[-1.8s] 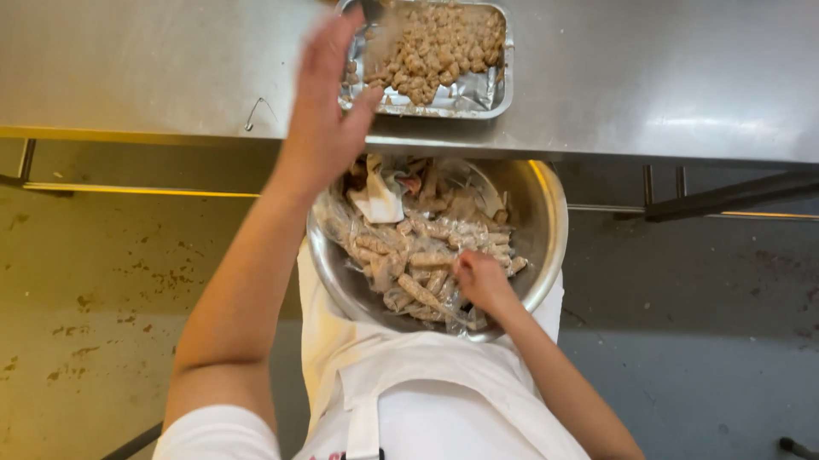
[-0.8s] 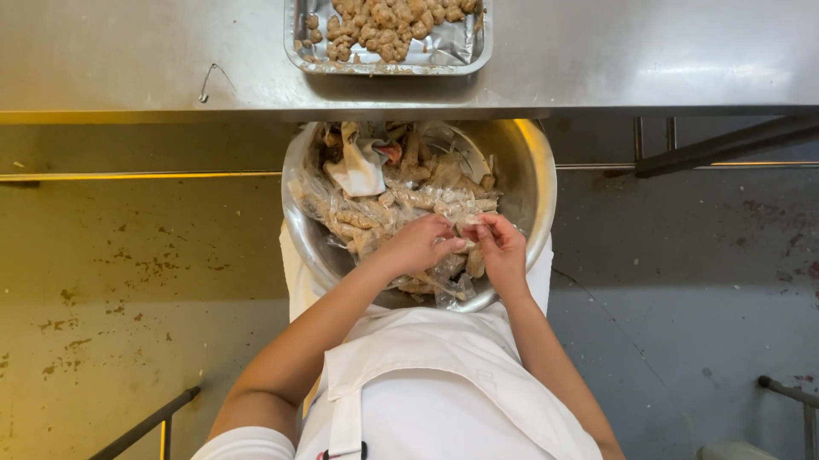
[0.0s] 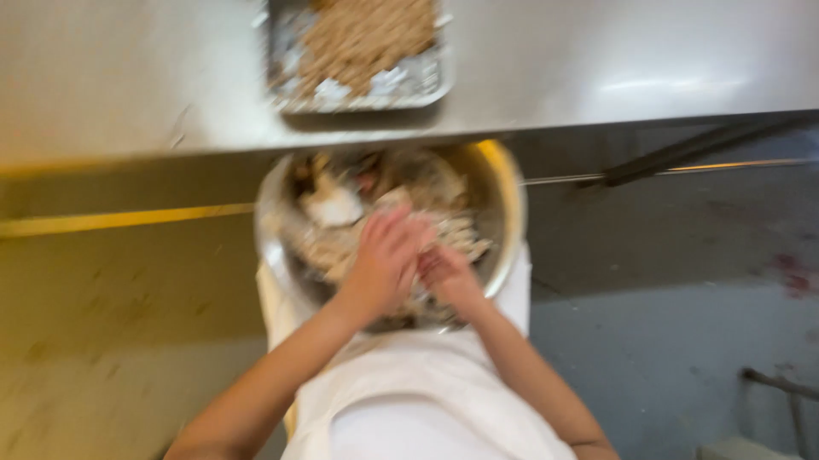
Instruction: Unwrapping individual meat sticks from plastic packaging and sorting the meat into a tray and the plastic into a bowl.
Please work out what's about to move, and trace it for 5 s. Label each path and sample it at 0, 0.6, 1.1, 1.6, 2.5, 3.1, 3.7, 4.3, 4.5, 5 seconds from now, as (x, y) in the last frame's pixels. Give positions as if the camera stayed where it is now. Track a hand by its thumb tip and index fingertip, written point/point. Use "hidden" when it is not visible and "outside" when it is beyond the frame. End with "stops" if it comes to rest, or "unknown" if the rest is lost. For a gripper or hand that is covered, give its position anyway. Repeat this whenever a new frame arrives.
white cloth with orange and blue print: (333, 199) (333, 199) (333, 199) (333, 199) (333, 199) (333, 199) (404, 237) (311, 191) stops
plastic-wrapped meat stick: (422, 253) (429, 259) (475, 228) (409, 245) (405, 251) (419, 246) (400, 220) hidden hidden hidden
left hand: (419, 252)/(434, 231) (418, 256)/(417, 250) (369, 162)/(375, 119) (392, 235)/(401, 232) (401, 258)/(398, 256) (410, 240)/(406, 239) (408, 212)/(393, 223) (400, 250)/(396, 225) (327, 130)/(320, 93) (394, 198)/(410, 206)
right hand: (435, 247)/(422, 260) (439, 258)/(439, 280) (483, 246)/(472, 257) (415, 225)/(411, 226) (410, 249)/(410, 237) (416, 248)/(407, 246) (413, 222)/(409, 230) (418, 239)/(413, 243) (402, 259)/(413, 264) (409, 233)/(400, 242)

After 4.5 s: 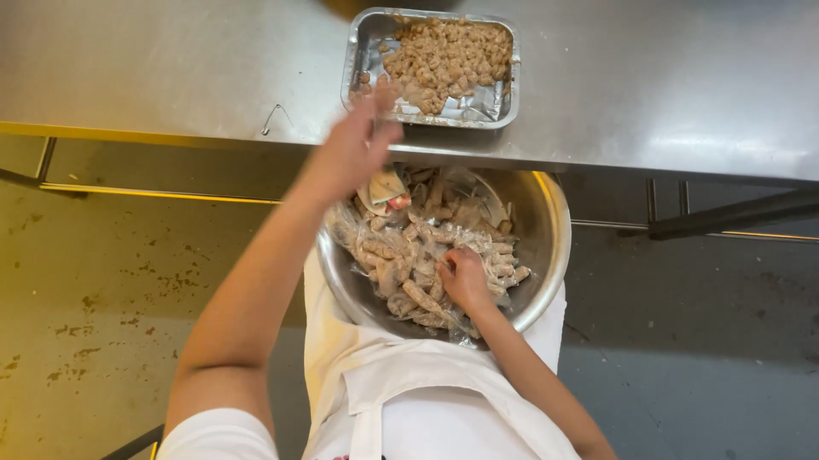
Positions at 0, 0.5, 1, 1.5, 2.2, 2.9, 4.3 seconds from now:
plastic-wrapped meat stick: hidden (453, 246) (453, 246) (447, 222) (427, 251) (466, 229) (462, 252)
left hand: (402, 128)/(400, 96) (446, 201)/(460, 211) (422, 194)/(413, 189) (445, 219)/(450, 238) (292, 121)/(305, 111) (416, 183)/(418, 173) (466, 250)/(451, 246)
right hand: (438, 265)/(447, 271) (455, 236)/(445, 242) (457, 239)/(444, 255) (446, 239)/(430, 240) (427, 260)/(422, 266) (482, 215)/(475, 213) (462, 254)/(455, 255)

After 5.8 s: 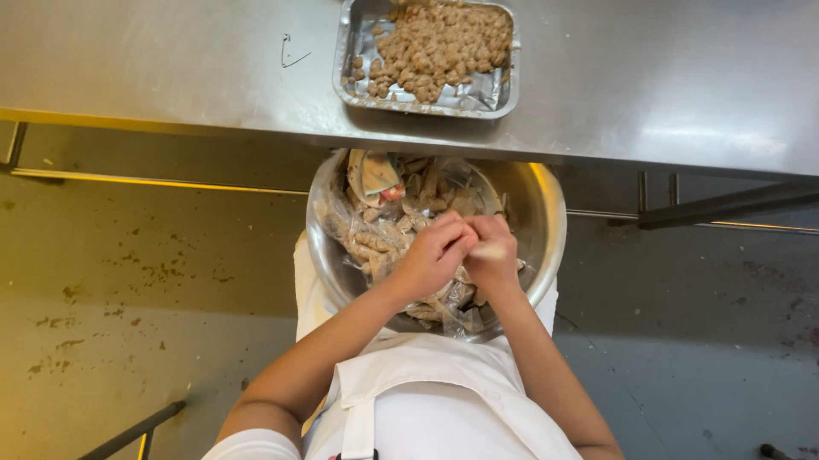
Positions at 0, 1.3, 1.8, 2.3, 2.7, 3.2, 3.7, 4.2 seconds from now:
white cloth with orange and blue print: (376, 179) (376, 179) (376, 179) (376, 179) (442, 214) (389, 235) (370, 211) (370, 211)
plastic-wrapped meat stick: (484, 250) (463, 252) (450, 257) (443, 263) (446, 251) (402, 229) hidden hidden
left hand: (476, 239)/(474, 250) (460, 256)/(462, 244) (446, 257)/(449, 251) (433, 229)/(436, 225) (443, 247)/(439, 223) (373, 193)/(377, 180) (385, 71)/(365, 5) (435, 249)/(442, 235)
right hand: (464, 233)/(458, 232) (462, 247)/(459, 242) (451, 255)/(455, 245) (440, 243)/(429, 243) (445, 230)/(437, 231) (412, 239)/(406, 245) (468, 248)/(463, 234) (480, 227)/(477, 227)

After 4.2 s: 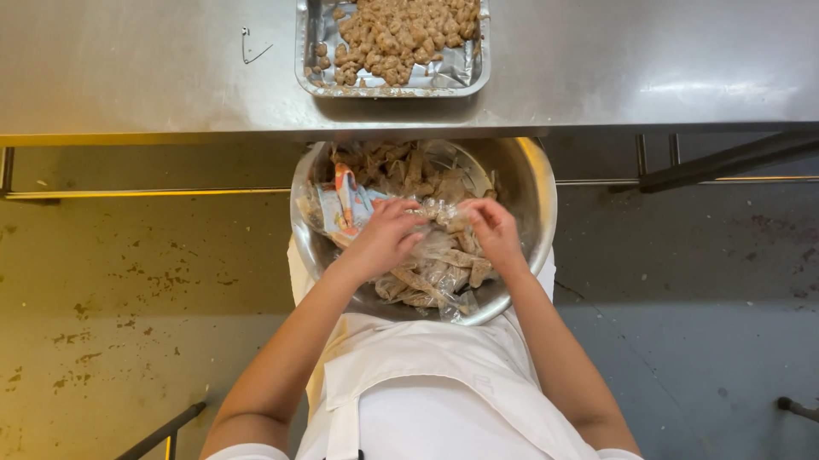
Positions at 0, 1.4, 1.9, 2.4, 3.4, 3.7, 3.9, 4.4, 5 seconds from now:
white cloth with orange and blue print: (348, 207) (348, 207) (348, 207) (348, 207) (348, 207) (348, 207) (361, 218) (374, 228) (356, 208)
plastic-wrapped meat stick: (442, 211) (455, 225) (475, 210) (426, 224) (415, 241) (418, 253) (433, 239) (398, 215) (328, 45)
left hand: (421, 237)/(427, 222) (441, 234)/(439, 226) (289, 124)/(307, 64) (400, 209)/(412, 214) (412, 243)/(413, 237) (406, 224)/(404, 218) (344, 195)/(344, 188) (374, 180)/(384, 181) (367, 122)/(352, 68)
right hand: (466, 210)/(462, 211) (458, 232)/(453, 244) (481, 224)/(471, 227) (435, 204)/(430, 205) (418, 244)/(414, 234) (412, 236)/(403, 245) (433, 221)/(423, 228) (414, 219)/(407, 229) (457, 308)/(460, 314)

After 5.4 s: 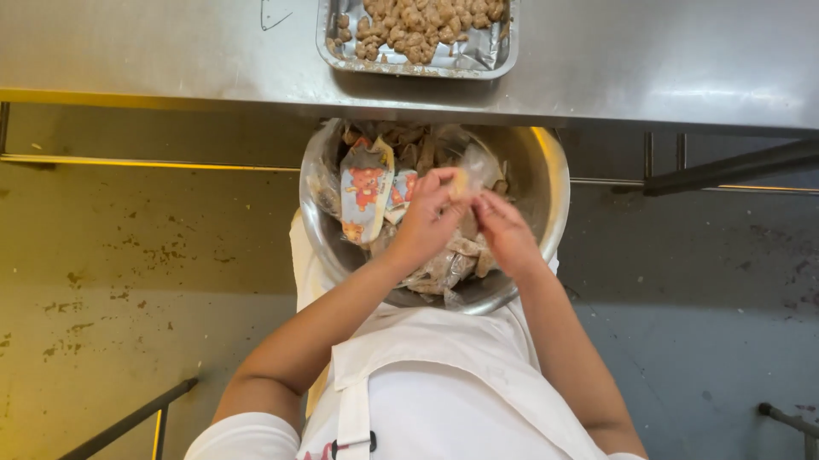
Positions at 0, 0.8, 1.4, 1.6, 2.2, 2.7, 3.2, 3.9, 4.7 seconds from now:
white cloth with orange and blue print: (370, 192) (370, 192) (370, 192) (370, 192) (370, 192) (370, 192) (370, 192) (426, 221) (382, 184)
plastic-wrapped meat stick: (461, 187) (455, 225) (515, 199) (497, 203) (439, 223) (440, 234) (446, 237) (425, 229) outside
left hand: (470, 201)/(478, 201) (444, 233)/(463, 209) (376, 39)/(372, 57) (318, 102)/(337, 49) (435, 197)/(440, 207) (434, 240)/(431, 236) (440, 237)/(439, 233) (422, 215)/(423, 218) (349, 34)/(293, 89)
right hand: (479, 204)/(468, 196) (448, 222)/(434, 231) (527, 224)/(510, 237) (502, 220)/(489, 220) (438, 217)/(439, 210) (444, 231)/(443, 222) (447, 240)/(442, 231) (426, 232)/(417, 234) (477, 198)/(469, 206)

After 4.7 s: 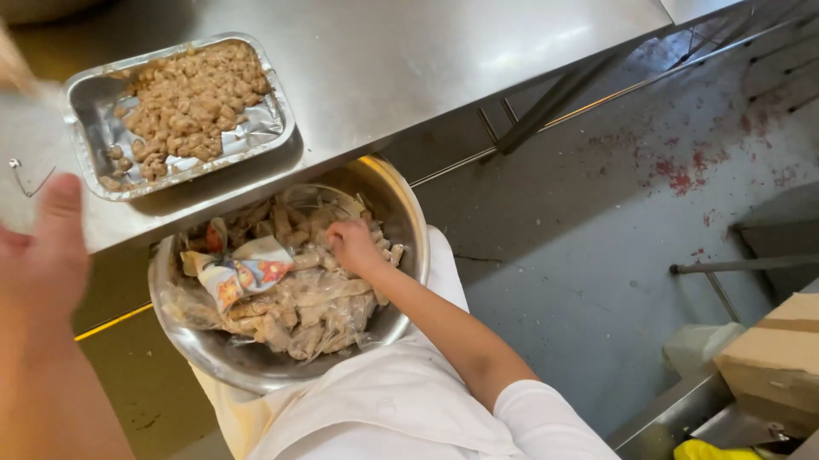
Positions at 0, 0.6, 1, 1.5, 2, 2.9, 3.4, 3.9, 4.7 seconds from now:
white cloth with orange and blue print: (243, 272) (243, 272) (243, 272) (243, 272) (243, 272) (243, 272) (243, 272) (243, 272) (284, 308)
plastic-wrapped meat stick: hidden (268, 237) (296, 293) (312, 287) (325, 253) (291, 296) (305, 292) (305, 296) (292, 278)
left hand: (66, 184)/(30, 264) (264, 234)/(281, 239) (178, 253)/(184, 235) (309, 300)/(303, 290) (112, 222)/(137, 175) (267, 268)/(278, 275) (294, 299)/(294, 296) (301, 300)/(298, 296) (278, 280)/(280, 281)
right hand: (335, 236)/(332, 246) (297, 256)/(290, 256) (299, 285)/(297, 297) (319, 295)/(316, 296) (341, 261)/(344, 280) (294, 294)/(291, 291) (310, 292)/(308, 289) (306, 299)/(305, 293) (303, 286)/(297, 290)

